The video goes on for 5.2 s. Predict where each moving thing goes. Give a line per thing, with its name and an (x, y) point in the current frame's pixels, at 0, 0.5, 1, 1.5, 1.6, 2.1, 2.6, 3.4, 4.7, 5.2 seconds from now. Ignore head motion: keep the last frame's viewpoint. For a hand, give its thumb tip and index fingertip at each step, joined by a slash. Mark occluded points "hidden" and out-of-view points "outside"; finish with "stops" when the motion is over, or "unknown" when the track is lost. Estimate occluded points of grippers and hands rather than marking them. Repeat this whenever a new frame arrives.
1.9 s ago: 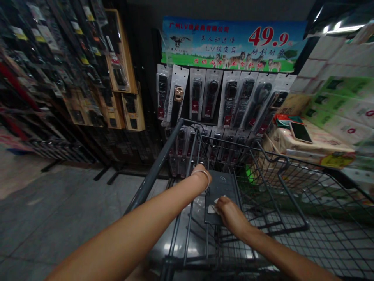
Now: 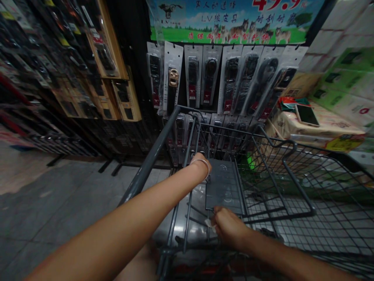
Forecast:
crumpled white tissue: (210, 224) (205, 228) (199, 226) (208, 212) (205, 208) (202, 213) (200, 217) (205, 182) (205, 162) hidden
left hand: (201, 174)/(204, 172) (201, 174)/(204, 173) (201, 175)/(204, 173) (205, 163)/(203, 160) (200, 154)/(199, 151) (195, 164)/(197, 157) (198, 162)/(198, 159) (191, 158)/(198, 156) (194, 169)/(198, 157) (199, 168)/(198, 161)
right hand: (222, 229)/(214, 230) (204, 226)/(200, 223) (197, 226)/(193, 227) (211, 211)/(205, 209) (205, 206)/(200, 202) (202, 211)/(193, 212) (197, 213)/(192, 208) (208, 182)/(204, 180) (205, 163)/(203, 164) (199, 174)/(197, 178)

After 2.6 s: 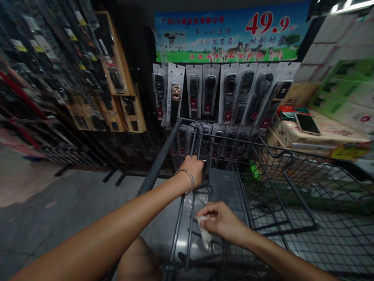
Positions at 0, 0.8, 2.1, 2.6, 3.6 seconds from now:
crumpled white tissue: (204, 230) (208, 193) (208, 172) hidden hidden
left hand: (201, 173)/(201, 170) (194, 169)/(201, 166) (197, 180)/(201, 168) (202, 179)/(201, 172) (203, 180)/(201, 173)
right hand: (201, 226)/(195, 221) (211, 193)/(207, 191) (208, 174)/(206, 175) (202, 185)/(200, 189) (202, 185)/(199, 186)

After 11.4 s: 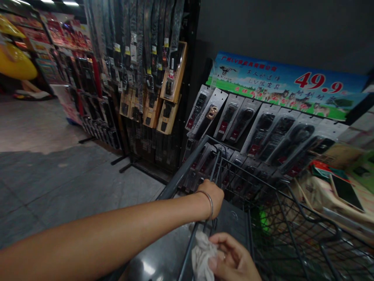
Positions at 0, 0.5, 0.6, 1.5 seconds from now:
crumpled white tissue: (203, 256) (215, 226) (220, 226) (228, 222)
right hand: (215, 267)/(211, 247) (222, 221)/(225, 229) (228, 221)/(231, 231) (234, 220)/(227, 219)

